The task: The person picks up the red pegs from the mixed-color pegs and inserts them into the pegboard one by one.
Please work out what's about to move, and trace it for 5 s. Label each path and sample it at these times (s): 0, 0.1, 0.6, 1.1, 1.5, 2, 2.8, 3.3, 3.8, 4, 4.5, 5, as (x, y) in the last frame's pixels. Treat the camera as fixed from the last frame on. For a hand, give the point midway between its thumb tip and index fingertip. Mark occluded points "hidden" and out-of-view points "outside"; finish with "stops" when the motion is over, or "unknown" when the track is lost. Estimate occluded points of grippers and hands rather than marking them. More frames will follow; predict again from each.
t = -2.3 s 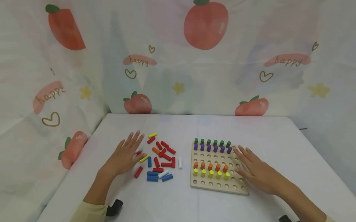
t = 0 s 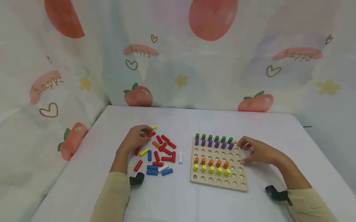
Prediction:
red wooden peg: (151, 134) (151, 134) (151, 136) (151, 136) (148, 134) (150, 134) (158, 128) (165, 127) (174, 130) (178, 132) (185, 136) (189, 139)
left hand: (159, 134) (157, 134) (155, 135) (155, 136) (154, 129) (157, 134) (165, 129) (173, 127) (182, 131) (186, 132) (193, 136) (197, 140)

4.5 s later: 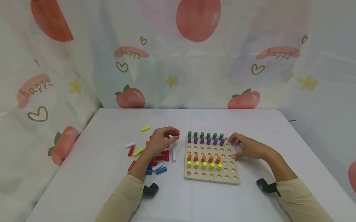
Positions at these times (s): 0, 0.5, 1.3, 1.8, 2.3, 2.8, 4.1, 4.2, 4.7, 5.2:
red wooden peg: (177, 134) (181, 137) (190, 142) stops
left hand: (185, 134) (189, 138) (198, 143) (197, 143) (197, 143) (196, 143) (196, 144) (196, 144) (191, 141) (182, 136)

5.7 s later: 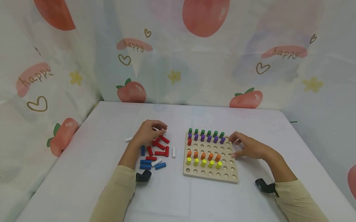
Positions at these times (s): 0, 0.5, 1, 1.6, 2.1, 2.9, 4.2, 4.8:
left hand: (173, 129) (166, 128) (163, 128) (162, 130) (158, 131) (158, 130) (156, 127) (159, 130)

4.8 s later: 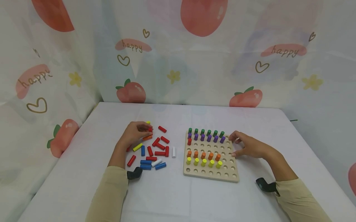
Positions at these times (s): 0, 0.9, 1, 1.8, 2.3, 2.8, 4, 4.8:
red wooden peg: (151, 130) (154, 128) (154, 128) (167, 126) (174, 129) (182, 133) (192, 136) (196, 137)
left hand: (158, 130) (162, 128) (163, 128) (175, 127) (182, 130) (189, 134) (200, 137) (204, 138)

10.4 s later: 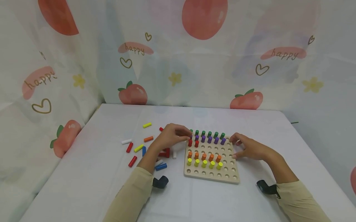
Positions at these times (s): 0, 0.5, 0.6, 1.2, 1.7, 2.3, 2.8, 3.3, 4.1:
left hand: (197, 136) (188, 131) (186, 130) (180, 130) (175, 129) (169, 128) (167, 129) (166, 130) (163, 132)

